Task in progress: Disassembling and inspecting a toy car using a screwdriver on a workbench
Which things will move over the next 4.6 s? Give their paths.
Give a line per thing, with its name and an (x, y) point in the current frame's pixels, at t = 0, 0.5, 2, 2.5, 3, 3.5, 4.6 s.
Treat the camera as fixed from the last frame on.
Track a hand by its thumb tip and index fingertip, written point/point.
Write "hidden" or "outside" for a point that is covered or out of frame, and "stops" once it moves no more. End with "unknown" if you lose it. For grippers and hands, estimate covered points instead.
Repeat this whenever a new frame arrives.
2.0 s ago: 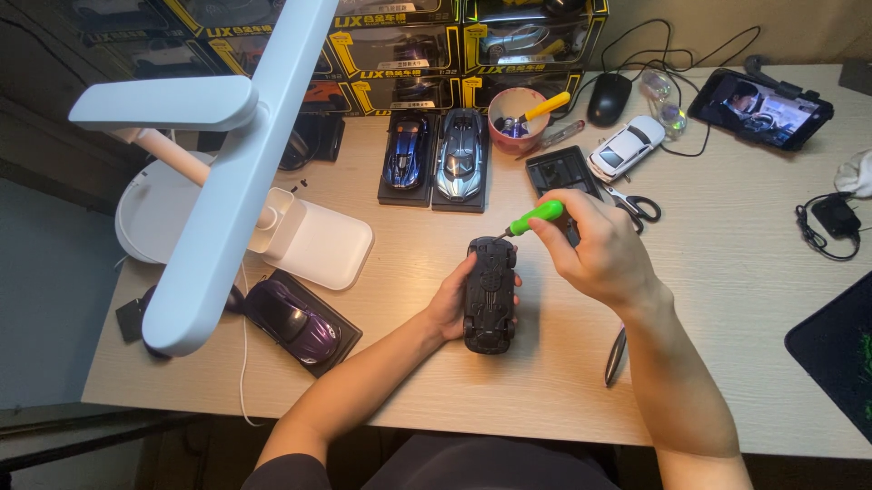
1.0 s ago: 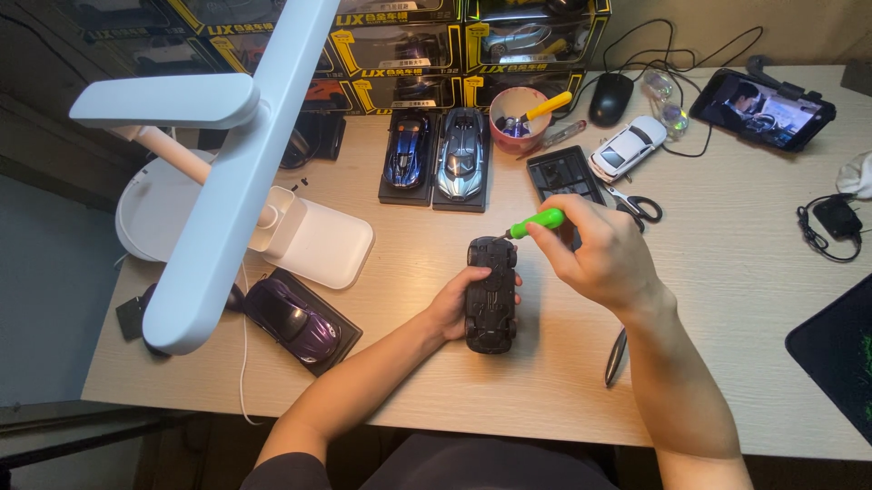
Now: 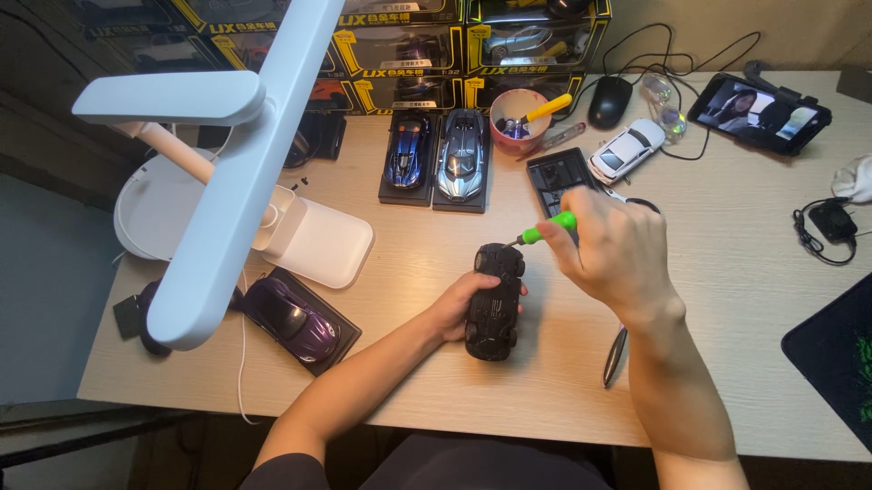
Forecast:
right hand: (540, 219)/(578, 224) (556, 213)/(567, 205) (549, 222)/(582, 220) (552, 221)/(576, 215) (557, 226)/(587, 229) (545, 226)/(582, 228) (547, 225)/(576, 218)

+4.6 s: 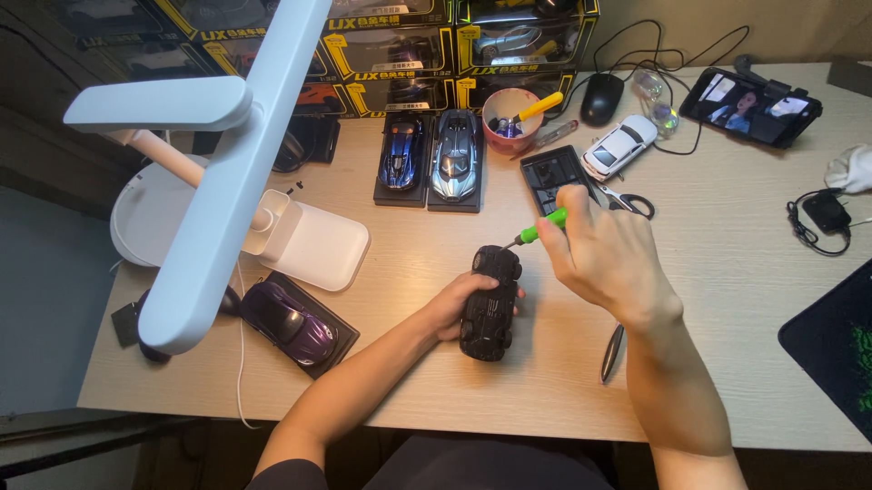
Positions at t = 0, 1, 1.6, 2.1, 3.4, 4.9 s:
black toy car: (489, 302) (489, 302) (490, 306) (490, 305) (490, 305) (470, 274)
green-handled screwdriver: (535, 230) (539, 232) (541, 237) (541, 239) (539, 243) (525, 260)
left hand: (501, 281)/(511, 281) (501, 289)/(510, 282) (502, 293)/(511, 286) (501, 294)/(512, 287) (503, 293)/(512, 285) (453, 245)/(493, 251)
right hand: (538, 222)/(567, 214) (550, 233)/(570, 217) (548, 232)/(576, 220) (544, 235)/(570, 225) (536, 234)/(568, 232) (575, 265)/(568, 242)

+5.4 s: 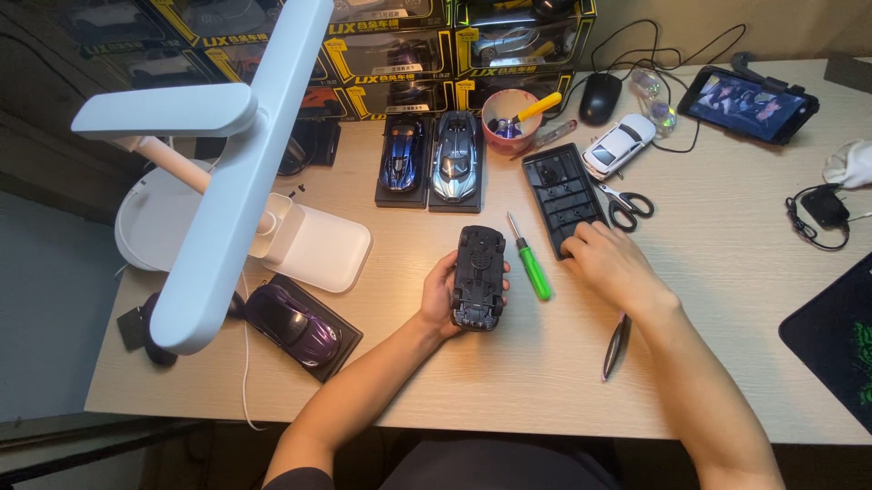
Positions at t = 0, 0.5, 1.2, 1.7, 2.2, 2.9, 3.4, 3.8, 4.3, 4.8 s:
right hand: (566, 263)/(571, 255) (566, 267)/(572, 257) (560, 267)/(567, 255) (565, 266)/(572, 258) (562, 266)/(571, 259) (568, 261)/(572, 261) (532, 264)/(529, 262) (486, 312)/(486, 311) stops

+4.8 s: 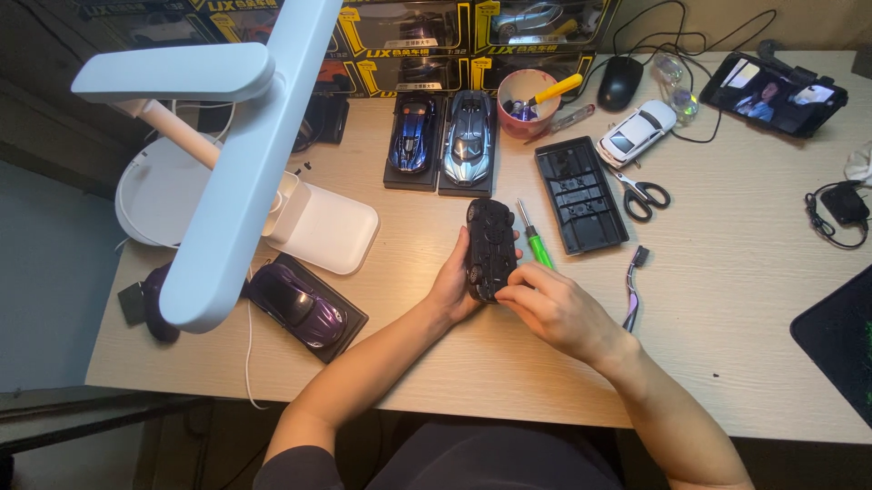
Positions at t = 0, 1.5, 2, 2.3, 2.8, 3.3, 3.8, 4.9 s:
black toy car: (490, 249) (484, 244) (490, 232) stops
green-handled screwdriver: (535, 244) (535, 244) (535, 244) (535, 244) (535, 244) (535, 244) (547, 242) (562, 268)
left hand: (464, 226)/(505, 222) (456, 227)/(507, 224) (477, 242)/(492, 220) (492, 264)/(490, 232) (495, 272)/(491, 236) (496, 273)/(488, 232) stops
right hand: (501, 296)/(502, 297) (491, 296)/(490, 294) (515, 283)/(501, 277) (510, 283)/(501, 280) (506, 284)/(504, 281) (564, 266)/(578, 256) (563, 263)/(575, 253) (576, 265)/(581, 253)

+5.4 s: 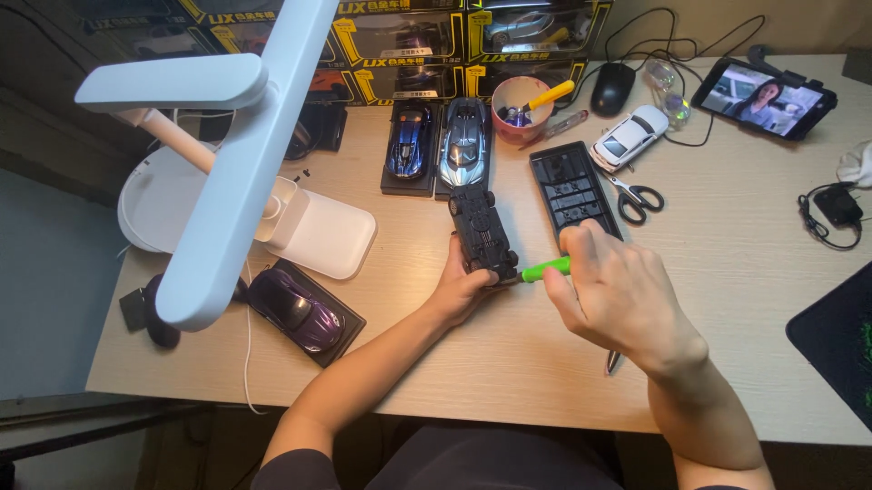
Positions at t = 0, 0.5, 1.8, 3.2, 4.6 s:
right hand: (544, 266)/(567, 253) (538, 266)/(580, 272) (535, 284)/(560, 257) (544, 279)/(573, 268) (545, 291)/(557, 256)

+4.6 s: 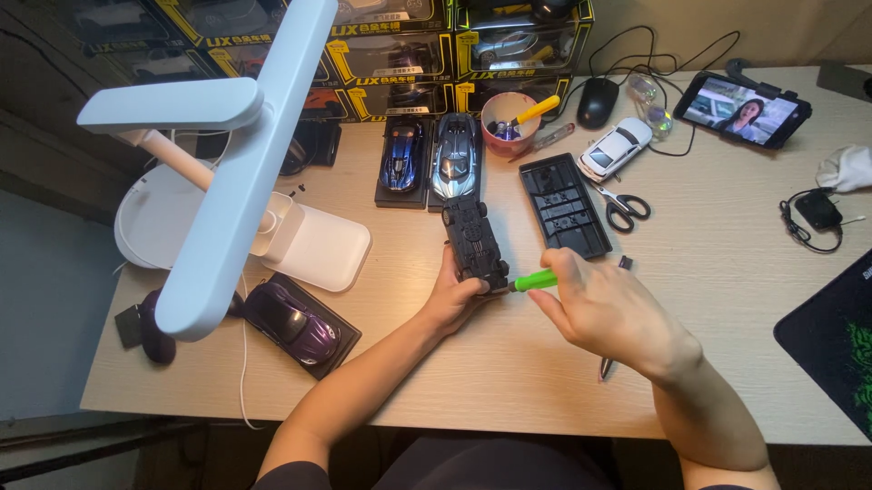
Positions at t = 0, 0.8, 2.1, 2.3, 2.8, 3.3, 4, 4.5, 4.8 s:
green-handled screwdriver: (534, 282) (532, 287) (531, 290) (535, 290) (536, 292) (536, 295) (538, 297) (542, 239) (527, 236)
right hand: (536, 299)/(547, 265) (522, 303)/(542, 273) (519, 301)/(554, 285) (540, 291)/(567, 282) (529, 295)/(561, 283) (538, 311)/(549, 289) (533, 295)/(572, 302) (547, 255)/(559, 241) (527, 249)/(541, 247)

